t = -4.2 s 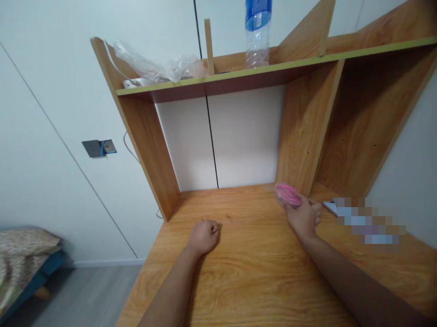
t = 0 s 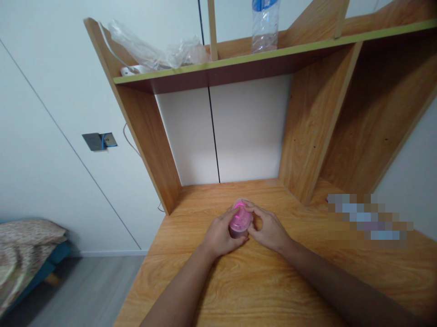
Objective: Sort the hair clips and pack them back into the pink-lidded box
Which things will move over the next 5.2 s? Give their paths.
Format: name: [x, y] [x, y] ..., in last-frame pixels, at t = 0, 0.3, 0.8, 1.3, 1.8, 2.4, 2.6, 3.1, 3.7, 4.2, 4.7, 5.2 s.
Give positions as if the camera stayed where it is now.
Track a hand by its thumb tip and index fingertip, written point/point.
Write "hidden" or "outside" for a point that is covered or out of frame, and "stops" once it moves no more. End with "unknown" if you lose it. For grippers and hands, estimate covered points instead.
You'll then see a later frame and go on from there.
pink oval tray: [241, 217] [240, 217] [236, 216] [244, 222] [243, 217] [243, 216] [243, 214] [238, 215] [206, 203] [198, 213] [199, 213] [203, 206]
small black hair ties: hidden hidden hidden [233, 225] [228, 221] [228, 220] [227, 217] [221, 218] [194, 201] [196, 199] [202, 207] [207, 215]
small pale elastic bands: hidden hidden hidden hidden hidden [234, 215] [234, 213] [230, 215] [201, 200] [202, 213] [204, 228] [204, 228]
left hand: [246, 239]/[242, 208] [245, 241]/[242, 208] [241, 240]/[228, 200] [246, 241]/[228, 199] [242, 235]/[218, 197] [241, 237]/[228, 201] [239, 233]/[227, 199] [233, 226]/[230, 210] [194, 199]/[205, 195] [195, 199]/[204, 203] [198, 202]/[198, 198] [204, 203]/[203, 200]
right hand: [253, 226]/[242, 209] [255, 222]/[242, 208] [250, 230]/[241, 214] [254, 215]/[249, 208] [251, 220]/[246, 203] [251, 225]/[247, 204] [252, 222]/[248, 203] [252, 227]/[247, 205] [256, 219]/[250, 201] [256, 216]/[251, 199] [255, 214]/[250, 199] [250, 223]/[242, 210]

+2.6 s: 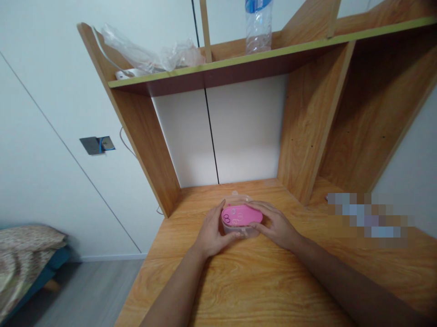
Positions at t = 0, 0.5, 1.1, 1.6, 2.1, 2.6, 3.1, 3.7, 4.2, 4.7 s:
pink oval tray: [242, 215] [236, 217] [204, 205] [197, 216] [198, 215] [201, 208] [200, 208] [191, 221] stops
small black hair ties: [226, 219] [220, 220] [192, 203] [195, 201] [200, 209] [205, 217] stops
small pale elastic bands: [233, 214] [228, 217] [199, 202] [200, 216] [202, 231] stops
left hand: [238, 235]/[226, 200] [232, 228]/[228, 211] [192, 201]/[203, 197] [194, 202]/[203, 205] [196, 204]/[197, 200] [202, 205]/[201, 201] [203, 204]/[202, 205] [185, 209]/[185, 205] [271, 319]/[292, 320] unknown
right hand: [251, 224]/[246, 204] [251, 229]/[245, 206] [255, 220]/[248, 202] [255, 217]/[249, 200] [254, 215]/[249, 200] [249, 224]/[240, 211] [253, 218]/[245, 210] [256, 213]/[247, 206] [255, 213]/[248, 198] [251, 223]/[245, 204]

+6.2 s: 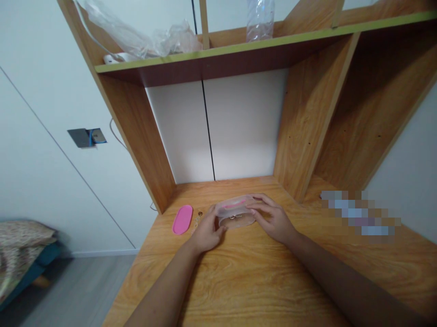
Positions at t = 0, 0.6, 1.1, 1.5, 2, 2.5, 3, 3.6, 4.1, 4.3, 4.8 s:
clear plastic box with hinged lid: [236, 210] [234, 210] [236, 209] [233, 202] [231, 200] [233, 209] [233, 212] [232, 207] stops
bunch of metal hair clips: [234, 217] [234, 228] [234, 228] [234, 228] [234, 228] [234, 228] [234, 228] [234, 228] [234, 228] [234, 236] [233, 238]
black hair clip: hidden [234, 216] [239, 223] [239, 223] [239, 223] [239, 223] [239, 223] [239, 223] [241, 231] [240, 232] [237, 230]
left hand: [224, 227]/[230, 207] [218, 222]/[225, 202] [220, 222]/[227, 202] [218, 215]/[221, 198] [218, 211]/[217, 197] [223, 221]/[223, 209] [222, 217]/[221, 213] [221, 215]/[218, 201] [226, 223]/[225, 229] [236, 240]/[236, 238] [237, 246]/[236, 239]
right hand: [253, 211]/[246, 208] [252, 215]/[245, 213] [256, 218]/[254, 219] [254, 217]/[247, 201] [250, 218]/[242, 200] [247, 217]/[239, 211] [248, 216]/[241, 209] [252, 212]/[245, 201] [243, 241]/[238, 229] [243, 241]/[238, 236] [244, 233]/[241, 233]

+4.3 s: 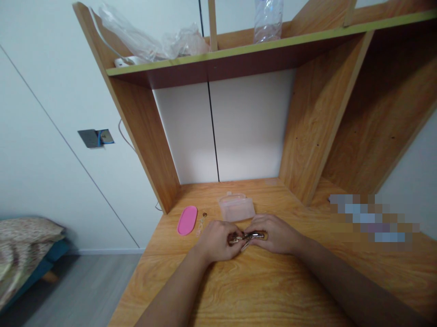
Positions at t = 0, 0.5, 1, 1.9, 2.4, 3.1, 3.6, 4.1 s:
black hair clip: [249, 234] [245, 232] [242, 230] [221, 252] stops
gold hair clip: [248, 244] [248, 244] [248, 244] [249, 242] [250, 240] [245, 239] [249, 229] [245, 218]
gold hair clip: [258, 235] hidden hidden [258, 236] [258, 234] [257, 233] [254, 221] [257, 208]
left hand: [242, 243]/[242, 241] [243, 249]/[242, 241] [240, 231]/[240, 238] [223, 236]/[221, 241] [229, 229]/[225, 237] [244, 243]/[243, 245] [247, 235]/[244, 240] [245, 224]/[242, 226]
right hand: [249, 243]/[244, 239] [251, 235]/[247, 235] [247, 234]/[245, 232] [253, 245]/[251, 243] [256, 241]/[251, 240] [251, 246]/[248, 235] [254, 227]/[248, 215] [259, 208]/[250, 200]

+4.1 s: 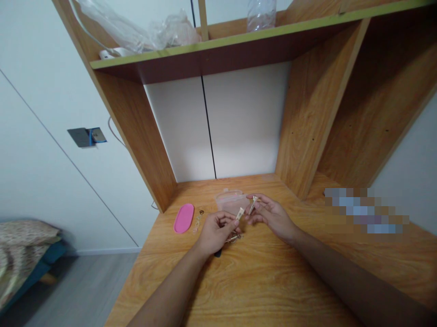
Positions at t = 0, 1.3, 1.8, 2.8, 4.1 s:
gold hair clip: [240, 214] [233, 211] [236, 209] [231, 209] [235, 210]
gold hair clip: [253, 204] [246, 207] [247, 209] [250, 203] [245, 209]
left hand: [241, 221]/[238, 222] [237, 219]/[232, 217] [234, 213]/[234, 225] [235, 215]/[235, 219] [238, 221]/[233, 213]
right hand: [255, 204]/[246, 196] [246, 215]/[245, 223] [246, 219]/[247, 222] [248, 210]/[243, 214] [245, 218]/[246, 218]

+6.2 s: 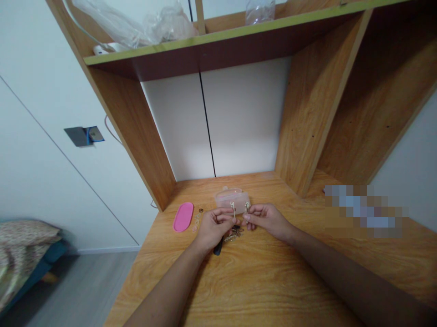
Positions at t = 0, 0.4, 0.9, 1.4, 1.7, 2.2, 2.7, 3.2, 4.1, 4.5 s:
gold hair clip: [233, 209] [234, 210] [232, 210] [231, 210] [231, 210] [232, 211] [237, 218] [228, 209] hidden hidden
gold hair clip: [247, 208] [247, 210] [246, 208] [246, 208] [243, 207] [243, 210] [242, 218] [233, 209] hidden hidden
left hand: [239, 220]/[234, 213] [240, 221]/[235, 214] [239, 221]/[236, 214] [238, 217]/[234, 218] [237, 217]/[236, 219] [240, 220]/[238, 222] [242, 223]/[241, 223] [232, 213]/[233, 215] [219, 207]/[223, 200] [222, 211]/[229, 200]
right hand: [244, 217]/[246, 223] [244, 221]/[248, 223] [244, 219]/[245, 223] [244, 220]/[248, 222] [244, 214]/[244, 226] [243, 220]/[243, 223] [240, 226]/[242, 224] [246, 210]/[244, 201] [248, 214]/[244, 208] [248, 215]/[245, 211]

